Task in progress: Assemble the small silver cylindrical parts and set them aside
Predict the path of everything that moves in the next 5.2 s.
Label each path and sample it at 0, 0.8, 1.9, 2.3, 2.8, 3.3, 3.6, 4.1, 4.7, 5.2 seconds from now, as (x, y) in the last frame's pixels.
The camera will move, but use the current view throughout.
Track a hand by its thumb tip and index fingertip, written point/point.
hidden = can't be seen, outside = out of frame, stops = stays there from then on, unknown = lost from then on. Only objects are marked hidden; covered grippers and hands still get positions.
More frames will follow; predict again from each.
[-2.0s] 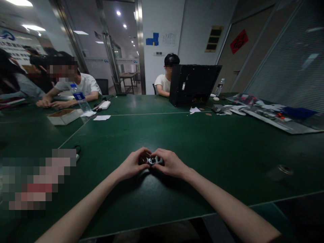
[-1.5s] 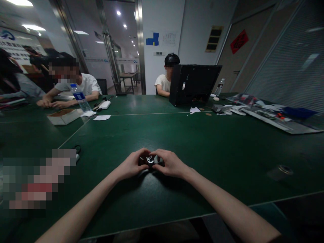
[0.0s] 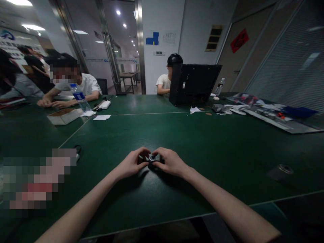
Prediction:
short silver cylindrical part: (152, 159) (148, 161) (150, 162) (150, 162) (150, 162) (149, 161) (149, 161) (151, 161) (151, 157) (163, 154)
left hand: (149, 163)/(152, 156) (151, 167)/(152, 160) (153, 170)/(154, 163) (152, 170)/(153, 163) (151, 168)/(153, 161) (151, 169)/(153, 160) (150, 169)/(152, 159) (150, 173)/(152, 158) stops
right hand: (154, 164)/(153, 157) (154, 165)/(153, 160) (153, 163)/(152, 161) (153, 163)/(152, 161) (157, 161)/(155, 160) (159, 166)/(155, 161) (157, 167)/(154, 159) (151, 167)/(149, 160) (153, 160)/(151, 154) (163, 159)/(162, 153)

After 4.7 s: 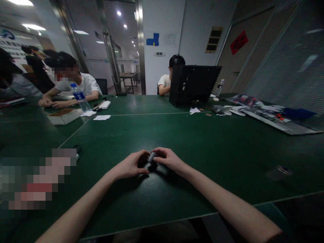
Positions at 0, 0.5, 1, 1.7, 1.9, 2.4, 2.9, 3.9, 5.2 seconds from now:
short silver cylindrical part: (151, 157) (163, 154) (249, 151) (253, 155) stops
right hand: (153, 160)/(151, 154) (163, 159)/(162, 153) (250, 154)/(250, 151) (226, 151)/(226, 141) (176, 168)/(171, 160) (158, 166)/(156, 166) (155, 164)/(154, 163) (158, 162)/(156, 159) (259, 148)/(256, 147)

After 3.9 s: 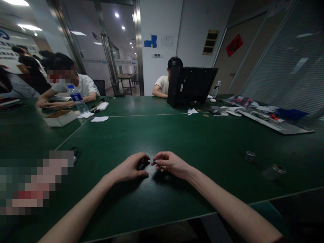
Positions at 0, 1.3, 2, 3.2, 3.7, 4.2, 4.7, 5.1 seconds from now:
long silver cylindrical part: (275, 172) (275, 172) (275, 172) hidden (161, 173) (155, 173) (153, 168) (152, 168)
right hand: (156, 163)/(155, 161) (254, 148)/(252, 147) (254, 150)/(252, 150) unknown

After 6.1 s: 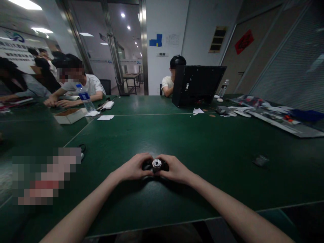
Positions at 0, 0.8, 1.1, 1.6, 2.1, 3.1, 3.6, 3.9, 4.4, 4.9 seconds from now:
left hand: (155, 175)/(154, 165) (154, 176)/(154, 165) (155, 175)/(154, 166) (157, 173)/(155, 166) (155, 170)/(156, 167) (156, 164)/(159, 166) (157, 175)/(158, 154) (156, 176)/(158, 155) (155, 177)/(160, 157) (156, 172)/(157, 156)
right hand: (157, 175)/(154, 164) (160, 174)/(153, 163) (160, 173)/(155, 165) (159, 173)/(157, 165) (160, 173)/(155, 160) (157, 160)/(157, 160) (158, 158)/(157, 162) (157, 160)/(157, 162) (156, 163)/(157, 162) (159, 158)/(156, 163)

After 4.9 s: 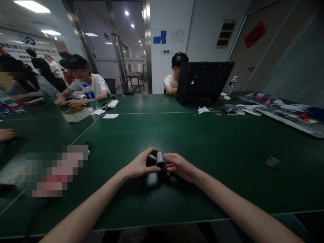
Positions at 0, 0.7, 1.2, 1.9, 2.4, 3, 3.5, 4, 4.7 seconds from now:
right hand: (163, 156)/(160, 161) (163, 161)/(160, 157) (159, 168)/(160, 157) (163, 156)/(157, 158) (161, 158)/(159, 158) (160, 165)/(159, 154) (158, 167)/(158, 159) stops

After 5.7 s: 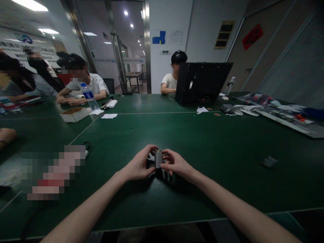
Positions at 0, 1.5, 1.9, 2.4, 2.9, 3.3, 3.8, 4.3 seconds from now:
left hand: (156, 168)/(160, 151) (157, 169)/(159, 152) (158, 171)/(159, 152) (159, 167)/(158, 152) (160, 159)/(159, 156) (158, 158)/(160, 160) (159, 168)/(158, 152) (157, 170)/(161, 154)

